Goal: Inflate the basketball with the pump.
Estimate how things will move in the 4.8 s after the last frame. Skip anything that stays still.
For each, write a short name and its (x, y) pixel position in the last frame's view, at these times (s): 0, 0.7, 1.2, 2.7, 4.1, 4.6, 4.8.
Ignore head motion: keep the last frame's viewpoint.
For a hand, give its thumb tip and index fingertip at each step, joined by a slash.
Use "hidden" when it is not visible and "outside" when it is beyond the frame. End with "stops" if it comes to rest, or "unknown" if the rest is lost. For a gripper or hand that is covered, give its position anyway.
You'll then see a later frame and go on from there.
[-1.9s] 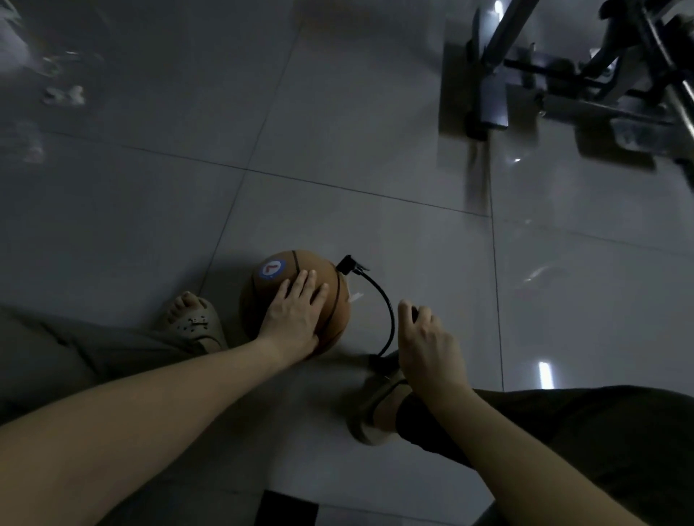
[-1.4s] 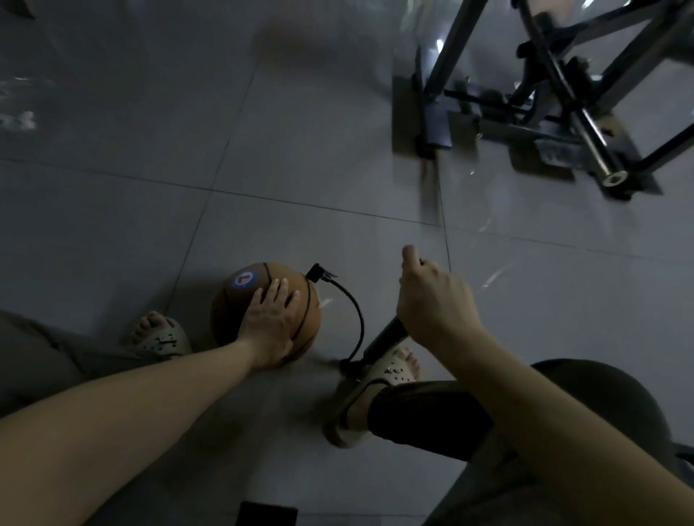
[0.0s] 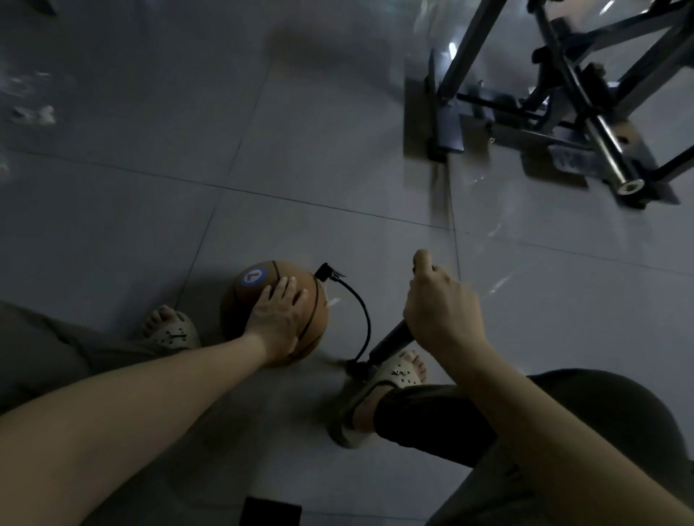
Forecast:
black hand pump with hose: (395, 339) (370, 356) (387, 341) (376, 346) (368, 350) (397, 332) (392, 335)
orange basketball: (273, 311) (276, 312) (270, 309) (279, 298) stops
left hand: (297, 331)/(304, 286) (298, 337)/(304, 288) (284, 331)/(276, 270) (294, 314)/(280, 264) (301, 314)/(290, 265) (305, 316)/(294, 266) (307, 317)/(297, 267)
right hand: (422, 281)/(420, 265) (386, 319)/(382, 299) (411, 281)/(408, 266) (399, 311)/(395, 292) (384, 320)/(384, 303) (421, 277)/(419, 263) (419, 285)/(413, 267)

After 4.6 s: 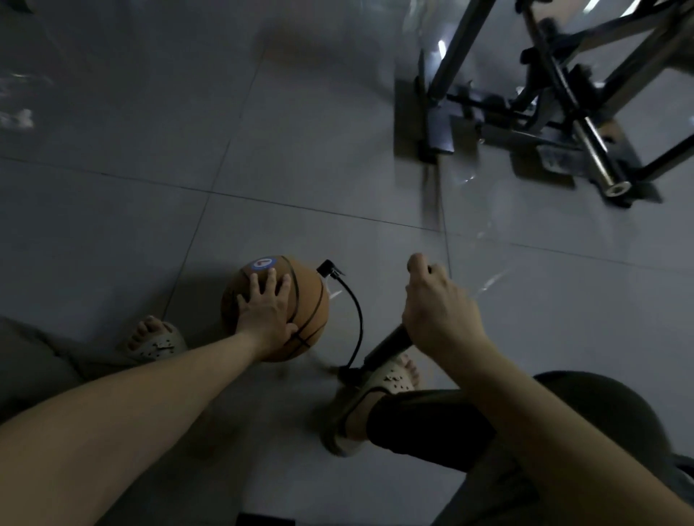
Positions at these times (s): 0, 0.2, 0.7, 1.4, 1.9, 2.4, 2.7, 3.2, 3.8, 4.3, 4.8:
black hand pump with hose: (391, 345) (386, 349) (365, 357) (384, 346) (363, 363) (397, 339) (365, 363) (363, 364) (383, 358) (363, 365) (398, 343)
right hand: (415, 288)/(413, 274) (413, 297)/(407, 278) (383, 322)/(379, 307) (408, 296)/(403, 276) (377, 340)/(375, 317) (417, 278)/(416, 266) (385, 330)/(381, 312) (377, 335)/(374, 314) (401, 307)/(398, 293) (377, 336)/(374, 320) (419, 279)/(416, 270)

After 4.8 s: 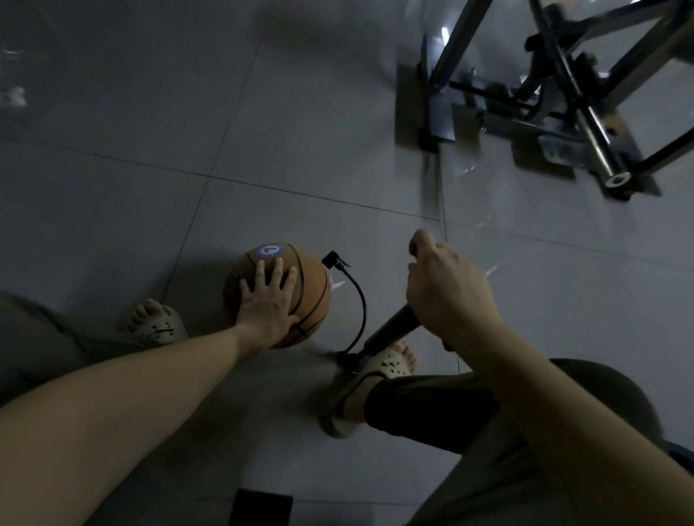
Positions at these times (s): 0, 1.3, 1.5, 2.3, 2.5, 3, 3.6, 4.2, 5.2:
black hand pump with hose: (396, 325) (396, 329) (373, 342) (376, 331) (390, 327) (362, 346) (398, 320) (362, 345) (370, 342)
left hand: (300, 317)/(291, 267) (302, 314)/(298, 265) (294, 311)/(269, 257) (300, 306)/(276, 254) (301, 304)/(276, 251) (300, 303)/(279, 251) (304, 305)/(280, 253) (304, 302)/(283, 251) (294, 314)/(280, 261)
right hand: (417, 262)/(415, 254) (420, 264)/(417, 257) (393, 297)/(390, 287) (391, 282)/(387, 265) (410, 276)/(406, 256) (377, 321)/(374, 304) (420, 255)/(418, 249) (379, 314)/(376, 304) (392, 303)/(387, 293)

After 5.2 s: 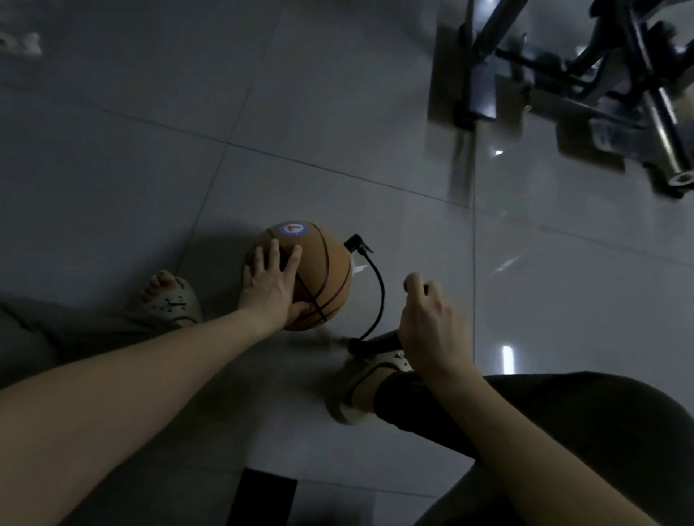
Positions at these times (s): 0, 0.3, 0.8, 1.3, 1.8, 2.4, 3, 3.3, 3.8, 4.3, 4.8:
black hand pump with hose: (388, 342) (377, 341) (413, 336) (381, 341) (382, 340) (385, 339) (379, 334) (423, 306) (392, 354) (385, 339) (386, 338)
orange basketball: (297, 275) (300, 273) (292, 280) (300, 279) (301, 281) (304, 280) (304, 277) (316, 269) (319, 289) (307, 278) (309, 278)
left hand: (308, 300)/(296, 244) (310, 301)/(300, 246) (300, 304)/(295, 247) (302, 310)/(298, 246) (303, 311)/(302, 248) (308, 312)/(306, 248) (310, 304)/(310, 244) (322, 282)/(300, 228) (323, 304)/(297, 249) (318, 290)/(290, 236) (316, 291)/(289, 238)
right hand: (415, 302)/(411, 290) (395, 313)/(393, 300) (447, 271)/(448, 255) (406, 318)/(402, 298) (396, 300)/(390, 275) (404, 312)/(401, 295) (393, 295)/(391, 276) (444, 246)/(443, 238) (408, 328)/(408, 309) (399, 301)/(396, 282) (405, 296)/(404, 279)

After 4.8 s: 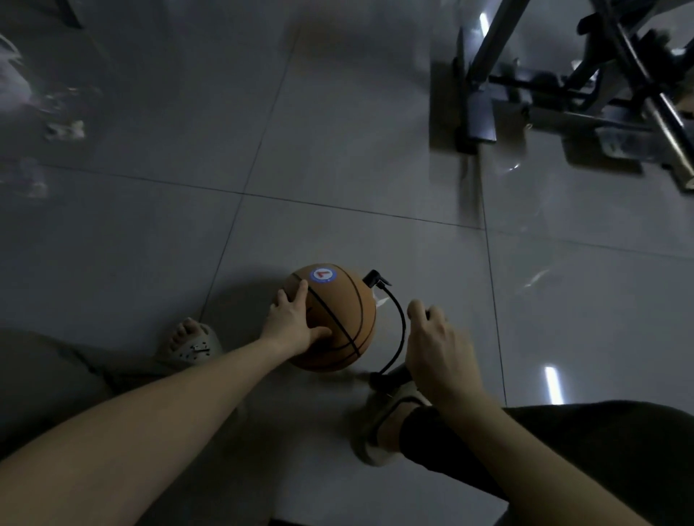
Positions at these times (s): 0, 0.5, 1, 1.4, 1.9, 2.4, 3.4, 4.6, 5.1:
black hand pump with hose: (400, 374) (396, 377) (418, 368) (398, 368) (428, 365) (418, 373) (429, 375) (428, 376) (400, 371)
left hand: (330, 329)/(301, 278) (329, 330)/(300, 279) (330, 332)/(302, 280) (329, 330)/(301, 280) (332, 331)/(303, 280) (341, 325)/(312, 274) (340, 339)/(311, 276) (334, 342)/(304, 280) (336, 346)/(306, 285)
right hand: (416, 330)/(413, 313) (406, 337)/(402, 317) (437, 319)/(431, 301) (409, 345)/(402, 321) (440, 299)/(437, 290) (438, 340)/(435, 325) (452, 322)/(449, 313) (443, 314)/(442, 296) (402, 343)/(403, 328)

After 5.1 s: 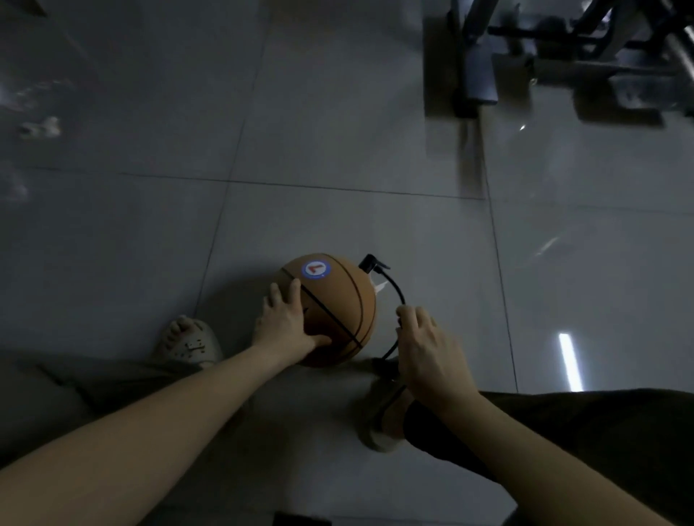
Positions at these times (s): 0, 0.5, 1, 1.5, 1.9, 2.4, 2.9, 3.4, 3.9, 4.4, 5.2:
black hand pump with hose: (395, 364) (406, 373) (401, 374) (391, 365) (419, 371) (429, 370) (403, 360) (437, 361) (409, 370) (386, 374) (399, 364)
orange basketball: (321, 309) (314, 316) (315, 320) (311, 316) (306, 325) (315, 327) (321, 321) (313, 330) (317, 328) stops
left hand: (330, 339)/(294, 277) (327, 343)/(286, 279) (322, 333)/(301, 275) (320, 340)/(299, 277) (320, 345)/(299, 274) (326, 348)/(321, 273) (334, 342)/(331, 273) (332, 354)/(325, 279) (333, 353)/(322, 281) (329, 351)/(318, 284) (335, 351)/(323, 284)
right hand: (396, 335)/(396, 318) (409, 309)/(413, 297) (413, 319)/(412, 308) (393, 331)/(389, 311) (425, 314)/(425, 303) (438, 300)/(441, 294) (409, 329)/(409, 310) (449, 276)/(459, 280) (418, 313)/(423, 306) (388, 336)/(391, 327) (405, 316)/(414, 313)

